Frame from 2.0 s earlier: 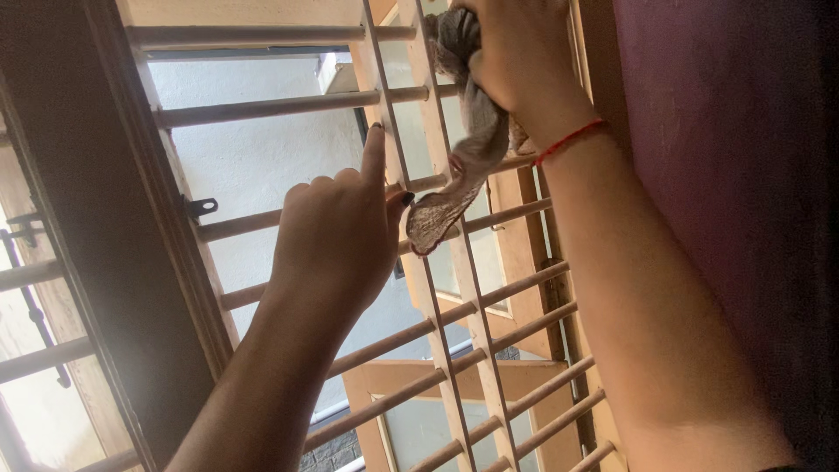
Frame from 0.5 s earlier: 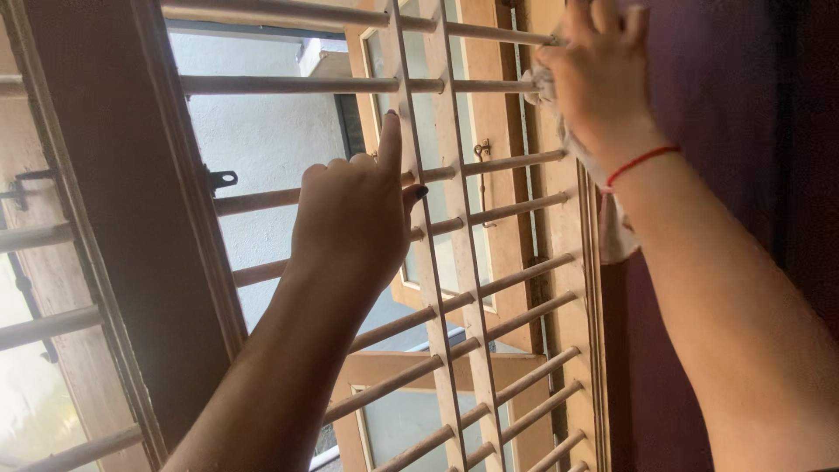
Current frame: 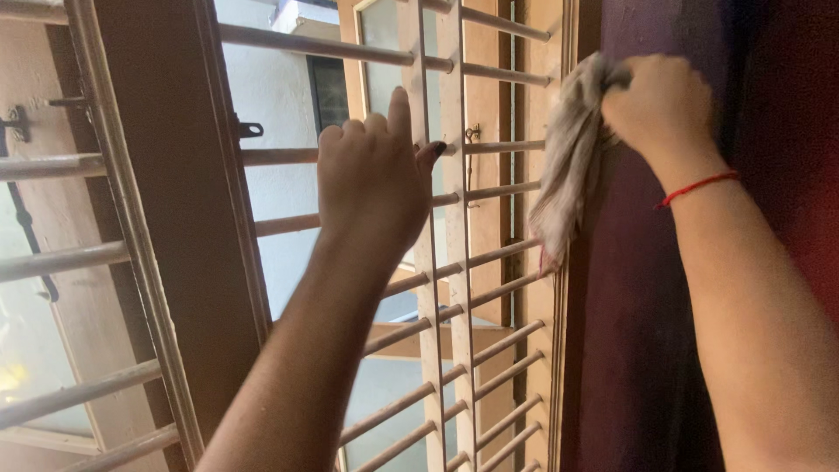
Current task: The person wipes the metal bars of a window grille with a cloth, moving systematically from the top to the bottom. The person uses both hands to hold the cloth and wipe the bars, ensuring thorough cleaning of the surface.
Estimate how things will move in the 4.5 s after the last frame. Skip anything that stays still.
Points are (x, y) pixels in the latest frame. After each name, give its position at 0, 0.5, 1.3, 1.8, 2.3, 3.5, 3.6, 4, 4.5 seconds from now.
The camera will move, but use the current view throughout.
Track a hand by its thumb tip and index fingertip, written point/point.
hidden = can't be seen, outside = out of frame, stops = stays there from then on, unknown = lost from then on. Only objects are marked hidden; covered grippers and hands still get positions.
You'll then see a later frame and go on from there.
grey-beige cleaning cloth: (570, 151) (522, 159) (557, 110) (544, 181) (550, 187) (538, 282) (539, 297) (536, 238) (536, 211)
left hand: (433, 160)/(389, 101) (454, 228)/(452, 157) (458, 231)/(451, 166) (454, 233)/(446, 164) (449, 231)/(441, 162) (450, 238)/(449, 167) (458, 236)/(450, 166) stops
right hand: (614, 91)/(604, 74) (536, 114)/(513, 70) (536, 12)/(516, 14) (559, 135)/(546, 114) (575, 146)/(550, 121) (552, 237)/(546, 205) (553, 248)/(551, 218) (507, 153)/(494, 131) (526, 129)/(519, 123)

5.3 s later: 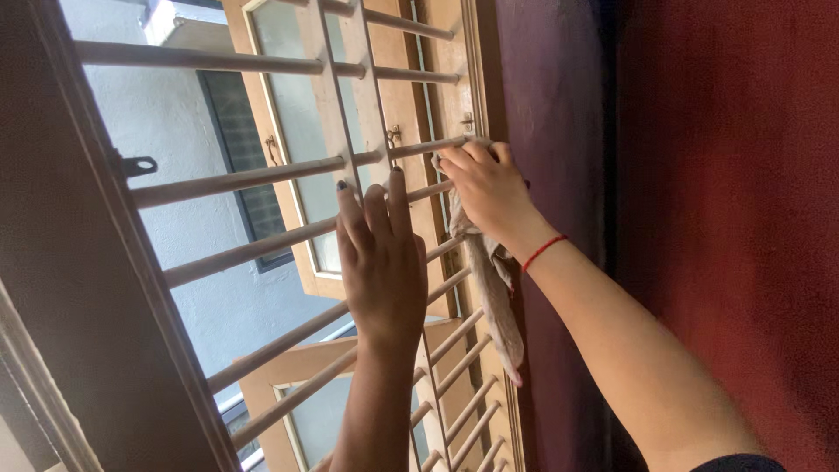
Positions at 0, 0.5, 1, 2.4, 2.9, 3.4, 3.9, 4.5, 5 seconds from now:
grey-beige cleaning cloth: (486, 269) (488, 267) (485, 293) (505, 348) (511, 362) (411, 198) (390, 198) (415, 228) (443, 200)
left hand: (404, 235)/(387, 176) (407, 234)/(392, 173) (408, 237)/(392, 174) (401, 246)/(398, 195) (419, 240)/(403, 196) (412, 247)/(384, 213) (411, 251)/(386, 222) (408, 257)/(383, 230) (418, 261)/(392, 230)
right hand: (456, 181)/(447, 167) (465, 174)/(453, 157) (467, 226)/(451, 195) (491, 269)/(473, 253) (518, 323)/(515, 300) (392, 106)/(374, 103) (381, 130)/(374, 117) (383, 155)/(383, 130) (451, 136)/(443, 106)

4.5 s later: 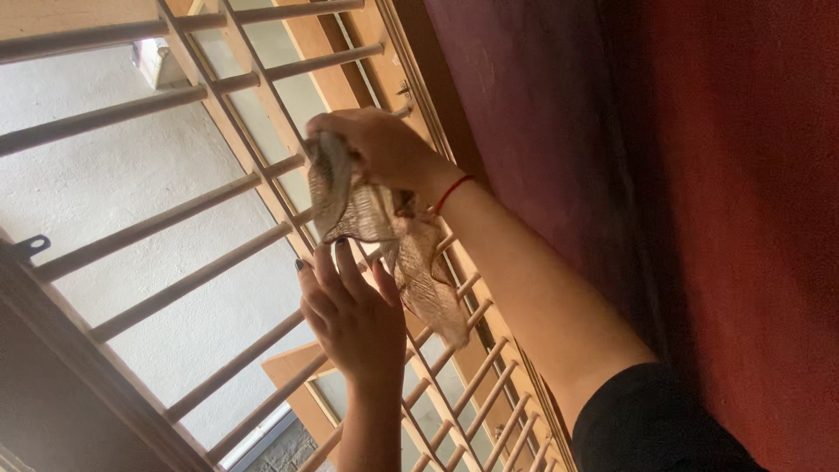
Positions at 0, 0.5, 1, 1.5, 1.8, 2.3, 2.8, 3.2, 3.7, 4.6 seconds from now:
grey-beige cleaning cloth: (380, 223) (402, 187) (457, 234) (304, 156) (294, 153) (293, 178) (293, 172) (358, 121) (293, 136) (308, 94)
left hand: (372, 260)/(334, 242) (384, 261)/(345, 238) (380, 261)/(345, 233) (379, 278)/(355, 236) (377, 276)/(352, 238) (377, 277)/(343, 243) (372, 273)/(344, 239) (369, 269)/(343, 237) (371, 276)/(341, 242) (375, 278)/(342, 242)
right hand: (326, 156)/(319, 128) (393, 115)/(373, 85) (443, 184)/(429, 171) (269, 86)/(276, 94) (270, 85)/(276, 90) (271, 114)/(273, 102) (262, 95)/(272, 58) (272, 76)/(281, 61) (239, 48)/(252, 47) outside

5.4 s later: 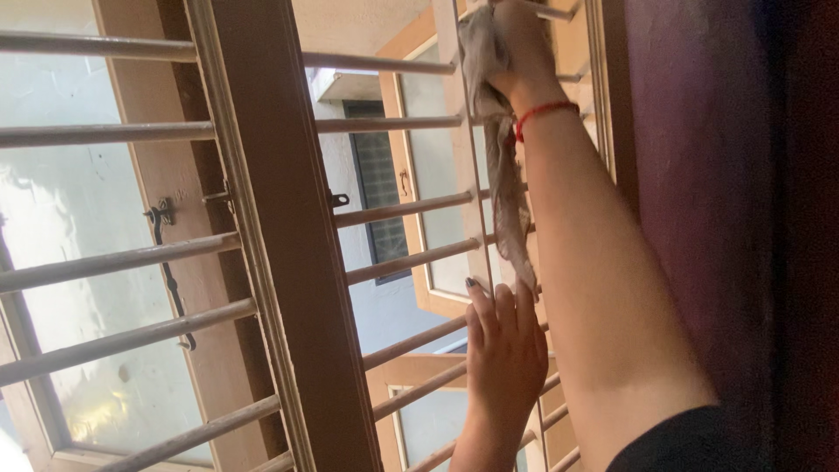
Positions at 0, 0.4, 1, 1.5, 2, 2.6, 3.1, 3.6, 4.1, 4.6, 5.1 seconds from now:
grey-beige cleaning cloth: (498, 138) (472, 129) (491, 153) (481, 133) (510, 230) (426, 144) (456, 178) (447, 173) (489, 88) (475, 251) (470, 243)
left hand: (531, 323)/(514, 282) (526, 320)/(511, 283) (523, 325)/(507, 289) (522, 322)/(509, 283) (540, 311)/(514, 245) (427, 11)/outside (461, 6)/(446, 46) (460, 15)/(448, 37) (484, 108)/(479, 56) (467, 74)/(458, 109) (441, 82)/(446, 117)
right hand: (495, 1)/(482, 28) (488, 23)/(485, 15) (470, 45)/outside (479, 9)/(474, 2) (512, 195)/(499, 178) (583, 34)/(572, 39) (522, 88)/(523, 84) (529, 119)/(537, 86) (553, 162)/(537, 186) (551, 165)/(542, 193) (549, 170)/(534, 187)

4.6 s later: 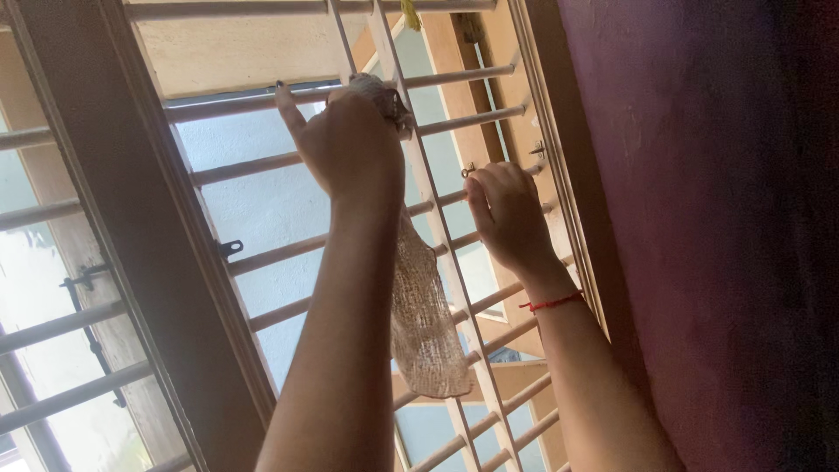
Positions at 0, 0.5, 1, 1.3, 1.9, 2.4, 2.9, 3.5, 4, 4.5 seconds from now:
grey-beige cleaning cloth: (417, 275) (416, 265) (386, 269) (366, 311) (290, 350) (286, 350) (319, 386) (318, 294) (263, 224) (280, 130)
left hand: (373, 101)/(370, 138) (353, 112)/(364, 146) (361, 179)/(346, 151) (321, 149)/(321, 152) (212, 230)/(187, 181) (185, 197)/(178, 172) (207, 235)/(227, 223) (302, 270)/(229, 185) (75, 204)/outside (14, 170)/outside
right hand: (475, 176)/(481, 203) (474, 182)/(474, 197) (472, 189)/(471, 197) (468, 189)/(467, 198) (470, 191)/(474, 195) (469, 186)/(474, 189) (455, 222)/(458, 194) (301, 202)/(294, 175) (134, 95)/(166, 95) (135, 124)/(89, 20)

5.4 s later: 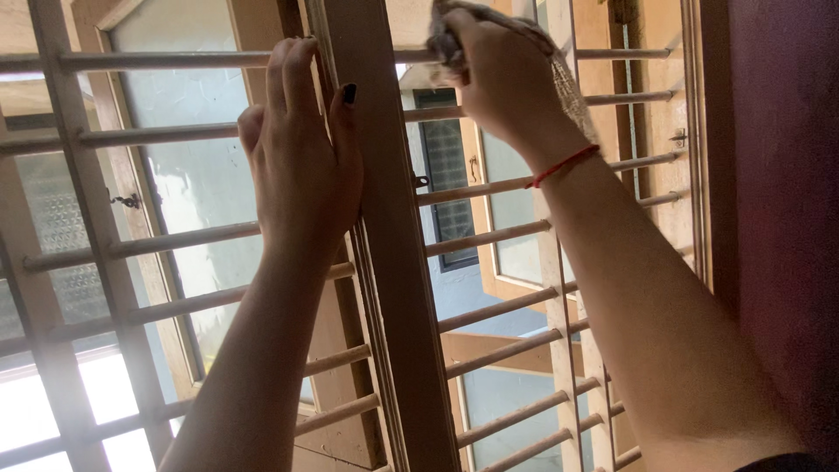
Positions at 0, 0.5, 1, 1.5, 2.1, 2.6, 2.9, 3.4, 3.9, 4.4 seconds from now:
grey-beige cleaning cloth: (551, 66) (568, 99) outside outside outside (589, 77) (535, 168) (527, 159) (519, 150) (560, 229)
left hand: (339, 96)/(310, 50) (336, 99)/(307, 43) (343, 107)/(311, 47) (342, 111)/(316, 49) (346, 105)/(315, 44) (344, 107)/(309, 49) (341, 116)/(317, 65) (470, 244)/(453, 187) (522, 307)/(503, 280) (507, 324)/(506, 303)
right hand: (452, 67)/(442, 34) (531, 32)/outside outside outside outside (571, 27)/(564, 2) (526, 178)/(531, 176) (519, 178)/(527, 172) (515, 168)/(522, 161) (532, 226)/(541, 214)

